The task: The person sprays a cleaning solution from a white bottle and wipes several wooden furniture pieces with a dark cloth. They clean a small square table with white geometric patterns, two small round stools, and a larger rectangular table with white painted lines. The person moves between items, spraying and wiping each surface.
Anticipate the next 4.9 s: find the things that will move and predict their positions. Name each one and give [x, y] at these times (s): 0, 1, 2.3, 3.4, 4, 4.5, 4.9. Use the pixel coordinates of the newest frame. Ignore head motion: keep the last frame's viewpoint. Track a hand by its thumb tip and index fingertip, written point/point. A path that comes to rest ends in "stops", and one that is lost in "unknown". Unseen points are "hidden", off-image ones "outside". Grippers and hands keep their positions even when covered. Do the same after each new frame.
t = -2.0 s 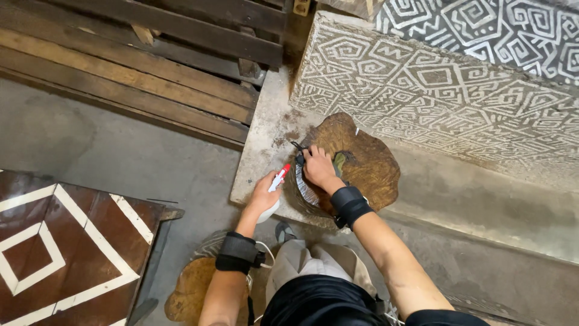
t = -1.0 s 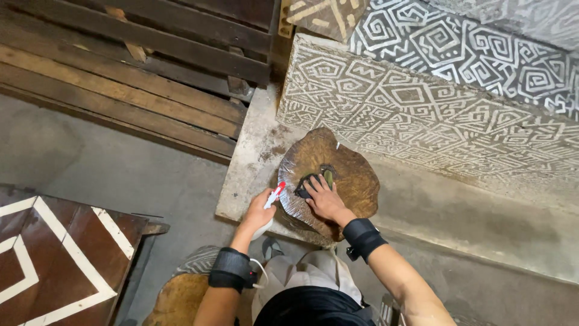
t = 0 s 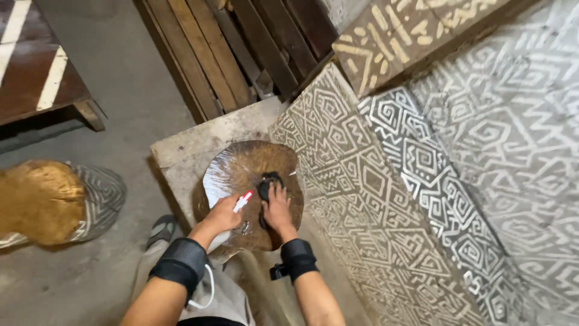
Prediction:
white spray bottle with red nozzle: [237, 208] [222, 218] [210, 195] [221, 202] [211, 216] [210, 214] [199, 208]
dark cleaning cloth: [269, 187] [251, 187] [255, 179] [258, 177] [275, 192] [236, 217] [282, 212]
left hand: [241, 209]/[243, 200] [221, 222]/[226, 211] [208, 197]/[215, 182] [221, 206]/[225, 195] [212, 219]/[217, 208] [211, 217]/[216, 209] [200, 208]/[204, 204]
right hand: [263, 202]/[272, 181] [234, 205]/[249, 183] [247, 192]/[259, 175] [250, 193]/[259, 173] [271, 207]/[279, 188] [237, 239]/[236, 210] [270, 221]/[283, 209]

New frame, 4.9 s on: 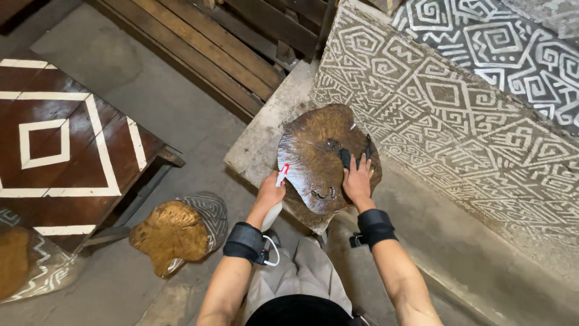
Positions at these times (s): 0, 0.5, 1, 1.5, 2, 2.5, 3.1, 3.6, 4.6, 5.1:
white spray bottle with red nozzle: [280, 183] [263, 185] [281, 184] [311, 180] [319, 178] [319, 177] [316, 175] [316, 176] [303, 184] [261, 231]
dark cleaning cloth: [351, 157] [284, 145] [315, 179] [348, 135] [349, 169] [339, 142] [349, 164] [328, 132] [342, 130] [285, 178]
left hand: [280, 183]/[281, 178] [266, 184]/[266, 178] [281, 184]/[283, 178] [313, 183]/[311, 173] [322, 180]/[319, 169] [323, 180]/[321, 170] [320, 177]/[317, 164] [320, 180]/[317, 167] [306, 187]/[305, 176] [265, 227]/[261, 215]
right hand: [344, 169]/[350, 154] [282, 159]/[283, 140] [325, 191]/[315, 174] [345, 150]/[346, 132] [357, 183]/[348, 167] [341, 156]/[338, 138] [360, 177]/[350, 160] [330, 146]/[328, 128] [347, 142]/[344, 122] [295, 180]/[279, 169]

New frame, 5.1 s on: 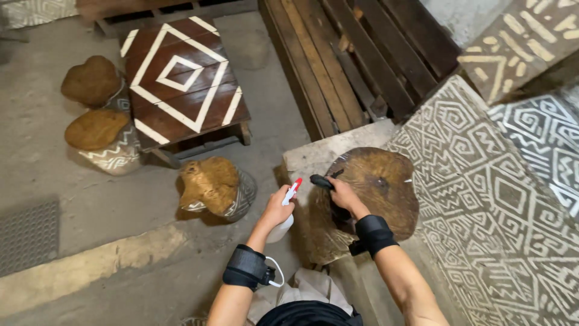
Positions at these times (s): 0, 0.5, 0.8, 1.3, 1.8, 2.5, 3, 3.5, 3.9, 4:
white spray bottle with red nozzle: [286, 203] [183, 223] [138, 233] [62, 221] outside outside outside outside outside outside
dark cleaning cloth: [326, 185] [229, 203] [180, 190] [96, 164] outside outside outside outside outside outside
left hand: [291, 201]/[293, 190] [187, 222]/[185, 209] [142, 232]/[142, 221] [64, 213]/[58, 200] outside outside outside outside outside outside
right hand: [332, 191]/[325, 176] [218, 194]/[219, 186] [179, 194]/[178, 172] [97, 158]/[99, 154] outside outside outside outside outside outside

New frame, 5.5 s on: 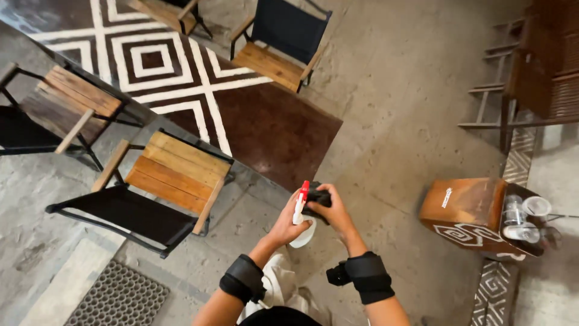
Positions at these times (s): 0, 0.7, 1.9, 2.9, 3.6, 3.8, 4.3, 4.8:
white spray bottle with red nozzle: [300, 216] [289, 188] [284, 174] [278, 178] [288, 181] [290, 182] [292, 178] [301, 163]
dark cleaning cloth: [317, 197] [319, 160] [306, 144] [306, 144] [310, 166] [314, 144] [287, 175] [322, 149]
left hand: [307, 224]/[305, 190] [294, 191]/[291, 181] [286, 176]/[283, 167] [281, 181]/[279, 172] [290, 184]/[289, 174] [293, 184]/[290, 174] [294, 181]/[290, 171] [303, 166]/[299, 155]
right hand: [308, 208]/[315, 192] [320, 159]/[325, 151] [300, 145]/[309, 134] [302, 151]/[305, 137] [313, 176]/[308, 162] [311, 152]/[313, 139] [293, 186]/[286, 176] [322, 158]/[320, 144]

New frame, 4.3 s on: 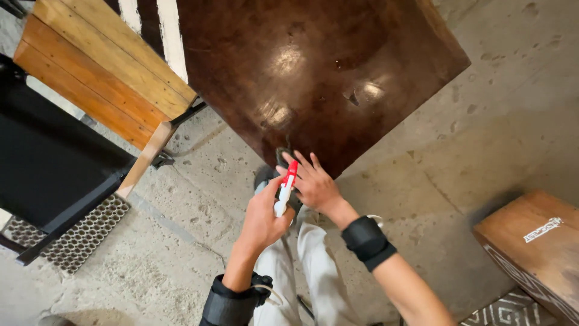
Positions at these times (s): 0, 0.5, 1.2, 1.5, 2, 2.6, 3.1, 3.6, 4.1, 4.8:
white spray bottle with red nozzle: [283, 199] [314, 179] [318, 148] [323, 133] [350, 125] [350, 116] [382, 102] [395, 88] [380, 75] [342, 64]
dark cleaning cloth: [286, 161] [385, 127] [400, 81] [307, 103] [400, 75] [323, 100] [443, 53] [449, 44] [444, 19] [430, 60]
left hand: [285, 208]/[286, 178] [317, 188]/[318, 153] [322, 160]/[323, 122] [329, 143]/[330, 107] [356, 137]/[355, 100] [353, 129]/[355, 92] [386, 114]/[384, 78] [399, 101]/[395, 68] [382, 88]/[381, 52] [343, 75]/[350, 38]
right hand: [292, 186]/[283, 167] [375, 144]/[386, 116] [382, 94]/[402, 65] [312, 113]/[312, 84] [401, 97]/[398, 65] [328, 130]/[316, 106] [433, 78]/[443, 41] [436, 61]/[456, 26] [425, 35]/[449, 2] [419, 81]/[431, 48]

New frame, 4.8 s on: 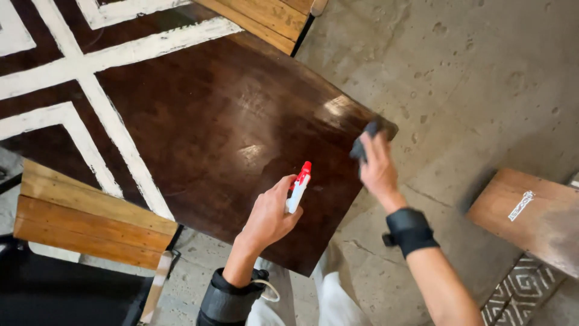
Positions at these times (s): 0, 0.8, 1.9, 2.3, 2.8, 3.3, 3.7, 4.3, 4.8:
white spray bottle with red nozzle: [295, 197] [268, 179] [242, 178] [233, 181] [227, 189] [249, 217] [255, 247] [255, 276] [231, 288]
dark cleaning cloth: [365, 142] [292, 185] [270, 153] [297, 89] [230, 144] [320, 175] [281, 114] [293, 218] [230, 172]
left hand: [298, 206]/[295, 174] [271, 186]/[265, 156] [247, 190]/[239, 156] [237, 191]/[229, 157] [232, 199]/[224, 167] [253, 225]/[244, 204] [261, 256]/[246, 233] [262, 284]/[245, 263] [236, 295]/[221, 273]
right hand: [364, 157]/[362, 136] [305, 200]/[289, 182] [282, 168]/[267, 151] [294, 101]/[291, 70] [240, 168]/[224, 152] [338, 187]/[312, 174] [280, 132]/[270, 108] [314, 214]/[287, 220] [236, 188]/[222, 169]

